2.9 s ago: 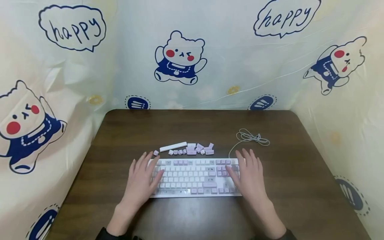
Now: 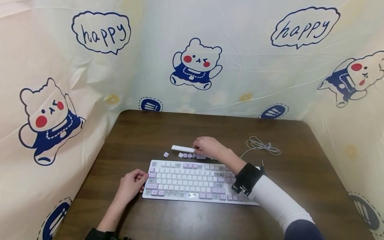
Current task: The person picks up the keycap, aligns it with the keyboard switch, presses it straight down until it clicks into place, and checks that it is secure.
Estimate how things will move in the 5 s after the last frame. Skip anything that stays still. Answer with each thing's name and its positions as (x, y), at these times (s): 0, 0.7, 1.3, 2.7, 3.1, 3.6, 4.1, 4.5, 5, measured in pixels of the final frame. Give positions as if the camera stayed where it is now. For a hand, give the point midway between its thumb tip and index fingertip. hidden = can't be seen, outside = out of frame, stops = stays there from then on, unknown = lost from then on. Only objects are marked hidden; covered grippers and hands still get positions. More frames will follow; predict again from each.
white spacebar keycap: (185, 149) (189, 159) (186, 168) (179, 184) (179, 188) (179, 190) stops
left hand: (142, 177) (142, 177) (142, 176) (162, 187) (163, 191) (164, 193) stops
right hand: (189, 152) (194, 161) (191, 171) (187, 186) (186, 189) (187, 192) stops

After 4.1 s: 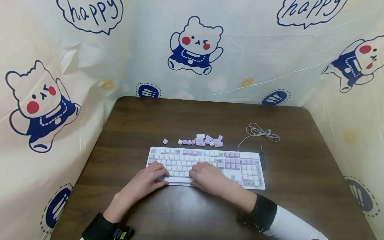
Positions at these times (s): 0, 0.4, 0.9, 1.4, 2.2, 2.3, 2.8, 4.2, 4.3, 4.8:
left hand: (163, 182) (163, 182) (163, 181) (163, 181) (163, 181) (163, 181) (164, 181) (163, 183) (163, 183) (149, 162)
right hand: (185, 180) (186, 181) (186, 180) (186, 180) (187, 178) (187, 177) (188, 179) (188, 179) (188, 179) (194, 179)

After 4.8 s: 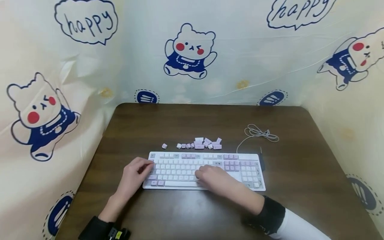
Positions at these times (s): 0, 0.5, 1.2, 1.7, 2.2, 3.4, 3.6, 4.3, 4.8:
left hand: (148, 166) (142, 159) stops
right hand: (193, 182) (204, 173) (222, 152) (215, 146) (213, 143) stops

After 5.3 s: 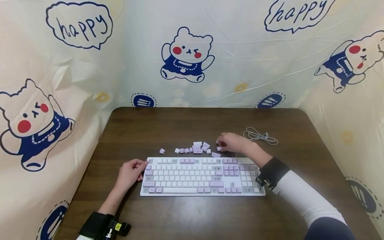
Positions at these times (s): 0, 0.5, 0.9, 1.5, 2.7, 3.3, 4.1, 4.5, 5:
long lilac keycap: (219, 148) (234, 150) (251, 159) (260, 171) stops
right hand: (214, 149) (227, 152) (243, 161) (253, 172) (253, 174) (255, 174) (256, 178) (255, 174) (254, 173)

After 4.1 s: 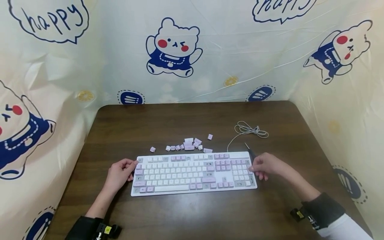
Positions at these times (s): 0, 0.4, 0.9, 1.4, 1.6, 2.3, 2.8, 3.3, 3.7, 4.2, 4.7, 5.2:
right hand: (247, 172) (246, 169) (245, 167) (240, 163) (236, 160) (219, 151) (214, 145) (209, 147) (207, 148) (204, 151) (203, 149) (203, 147)

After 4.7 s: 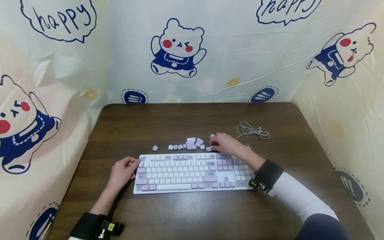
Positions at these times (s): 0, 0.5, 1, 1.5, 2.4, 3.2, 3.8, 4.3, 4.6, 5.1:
long lilac keycap: (211, 149) (210, 149) (211, 148) (211, 147) (229, 151) (254, 173) (255, 179) stops
right hand: (205, 148) (205, 146) (204, 147) (205, 147) (223, 151) (249, 173) (250, 178) stops

